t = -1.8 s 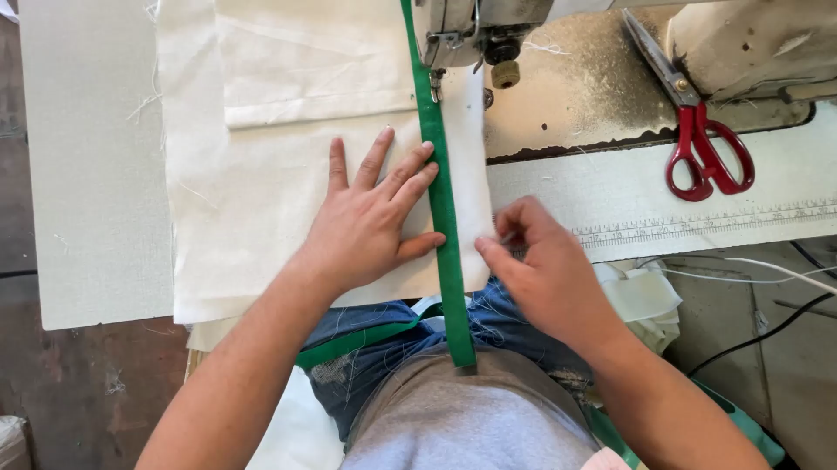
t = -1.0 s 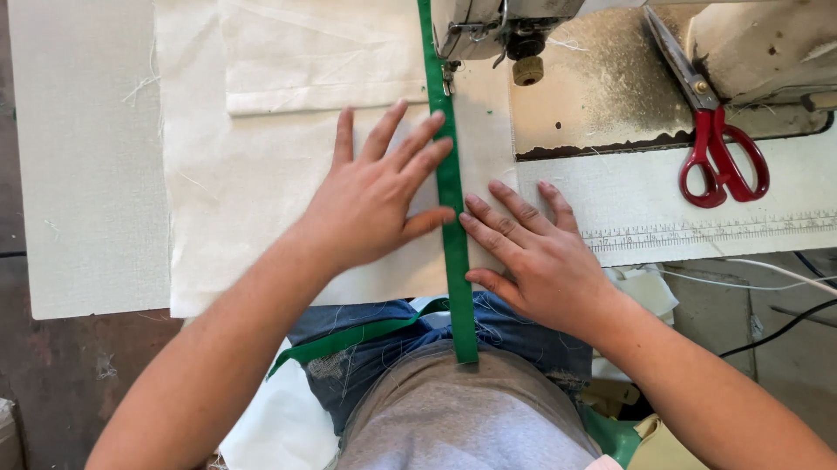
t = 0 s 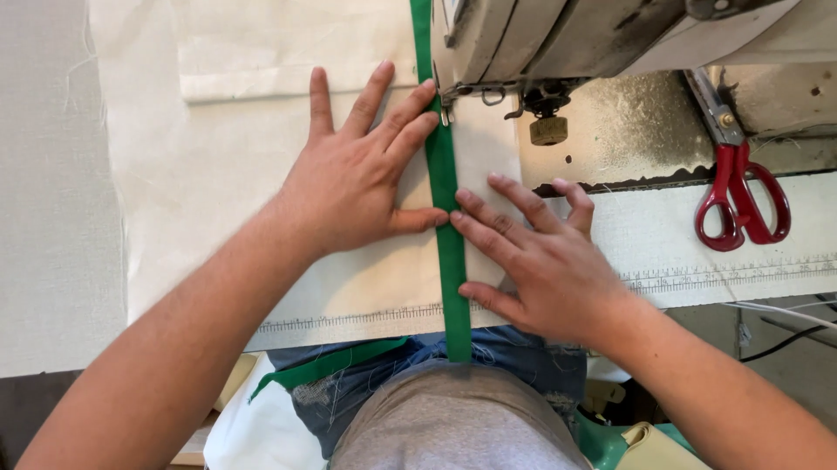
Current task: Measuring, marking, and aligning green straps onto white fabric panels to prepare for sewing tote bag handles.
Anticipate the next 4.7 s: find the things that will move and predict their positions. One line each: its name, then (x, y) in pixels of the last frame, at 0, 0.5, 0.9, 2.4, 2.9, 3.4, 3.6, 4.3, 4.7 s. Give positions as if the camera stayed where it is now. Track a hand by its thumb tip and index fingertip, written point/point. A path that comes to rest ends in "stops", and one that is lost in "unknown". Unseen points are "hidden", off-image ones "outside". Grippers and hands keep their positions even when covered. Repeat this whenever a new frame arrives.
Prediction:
white fabric panel with pocket: (303, 107) (307, 107) (307, 105) (307, 45) (309, 74) (312, 101) stops
green strap: (442, 167) (441, 177) (441, 173) (446, 136) (442, 174) (441, 158) stops
metal ruler: hidden hidden hidden hidden outside outside outside (414, 271) (425, 291)
left hand: (452, 216)/(437, 110) (451, 252)/(440, 155) (454, 250)/(438, 156) (432, 104)/outside (460, 289)/(452, 201) (461, 299)/(458, 209) (458, 302)/(455, 210) (418, 278)/(410, 212) (419, 246)/(406, 202)
right hand: (460, 289)/(452, 216) (487, 315)/(464, 258) (474, 332)/(456, 266) (679, 287)/(700, 240) outside outside (681, 351)/(686, 337) (455, 376)/(459, 357) (458, 285)/(456, 250)

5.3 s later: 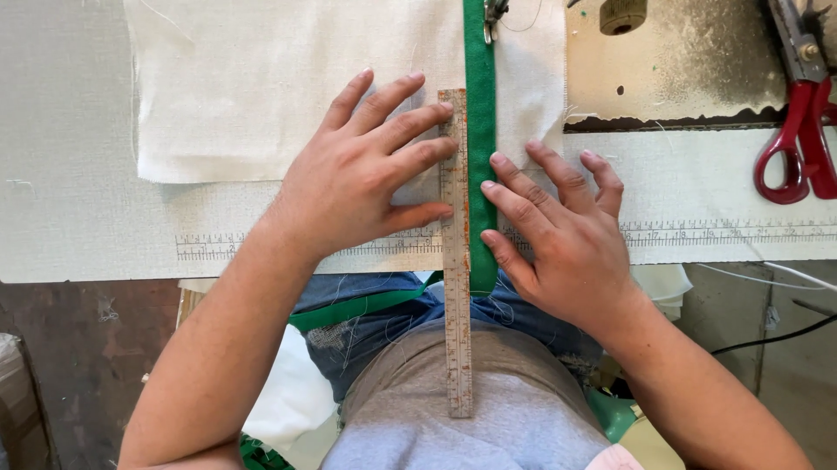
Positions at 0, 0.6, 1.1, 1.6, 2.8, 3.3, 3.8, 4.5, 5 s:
metal ruler: (456, 253) (456, 257) (465, 268) (473, 266) (450, 264) (450, 260) (451, 259) (451, 261) (442, 272)
red pen: outside outside outside outside (567, 68) (575, 69) (565, 67) (570, 58) hidden
left hand: (457, 208)/(450, 147) (455, 213)/(448, 156) (479, 199)/(481, 143) (488, 207)/(487, 146) (480, 196)/(464, 151) (481, 193)/(464, 148) (484, 191)/(466, 147) (482, 191)/(465, 147) (473, 190)/(464, 140)
right hand: (483, 227)/(486, 186) (483, 231)/(482, 187) outside outside (511, 65)/(530, 73) (521, 64)/(538, 73) (515, 65)/(534, 77) (521, 58)/(535, 78) (734, 151)/(732, 120)

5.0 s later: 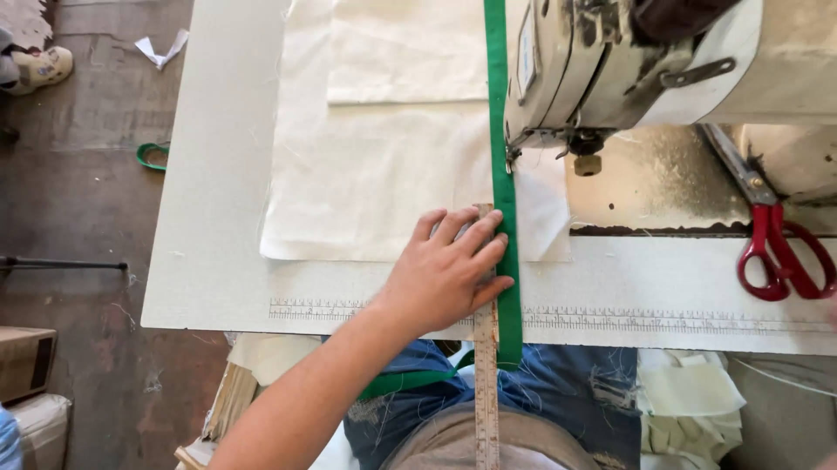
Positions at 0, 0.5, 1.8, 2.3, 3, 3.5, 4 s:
right hand: (718, 255)/(711, 233) (760, 330)/(734, 333) unknown

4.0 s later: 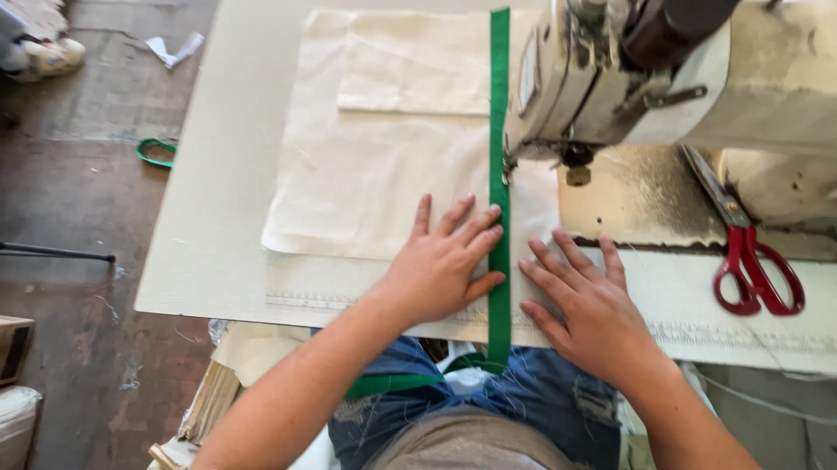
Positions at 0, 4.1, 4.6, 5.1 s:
white fabric panel with pocket: (416, 133) (421, 117) (420, 101) (387, 237)
left hand: (504, 278)/(500, 228) (511, 210)/(501, 154) (501, 170)/(503, 121) (406, 162)/(378, 143)

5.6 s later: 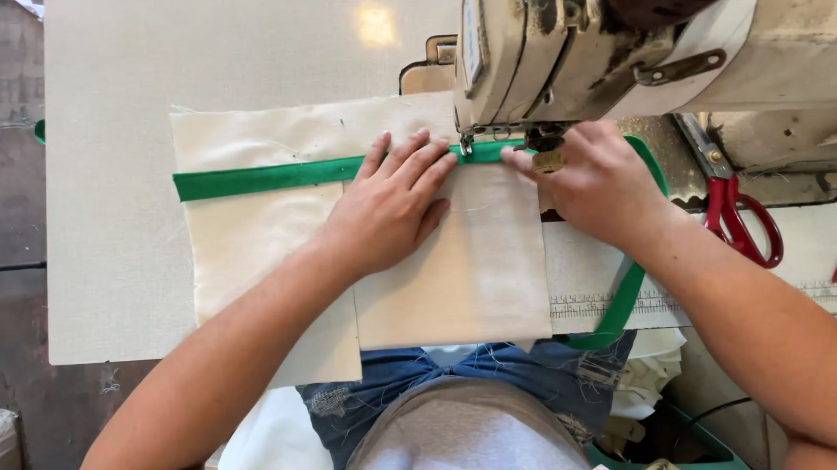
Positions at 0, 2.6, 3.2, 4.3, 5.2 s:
white fabric panel with pocket: (366, 235) (364, 231) (515, 260) (558, 253) (555, 203)
green strap: (477, 153) (442, 144) (437, 187) (456, 194) (454, 173)
left hand: (444, 201)/(453, 156) (351, 147)/(369, 123) (406, 305)/(407, 249) (477, 336)/(466, 245) (466, 295)/(460, 203)
right hand: (546, 161)/(502, 153) (661, 293)/(716, 250) (541, 197)/(548, 159) (490, 329)/(479, 270) (476, 290)/(470, 218)

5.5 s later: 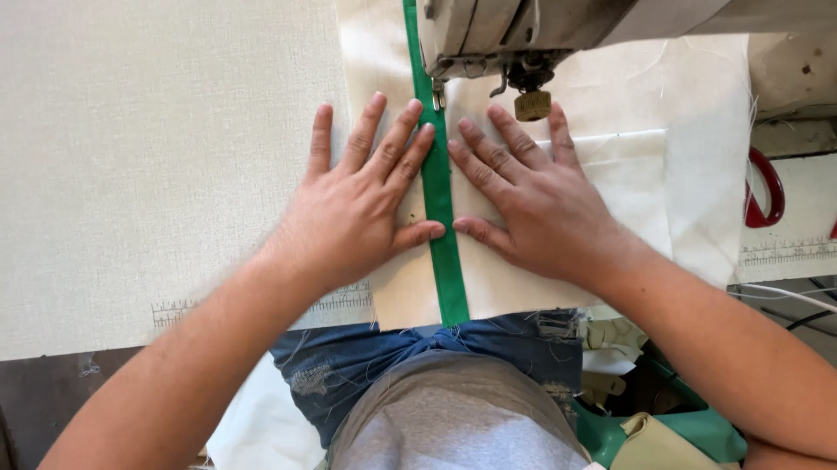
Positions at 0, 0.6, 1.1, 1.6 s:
white fabric panel with pocket: (547, 137) (543, 136) (540, 90) (536, 98)
green strap: (433, 131) (430, 132) (423, 99) (420, 106)
left hand: (449, 232)/(434, 129) (461, 300)/(438, 188) (450, 239)/(430, 124) (440, 227)/(425, 146)
right hand: (455, 230)/(448, 145) (462, 296)/(456, 209) (452, 240)/(445, 147) (470, 267)/(453, 224)

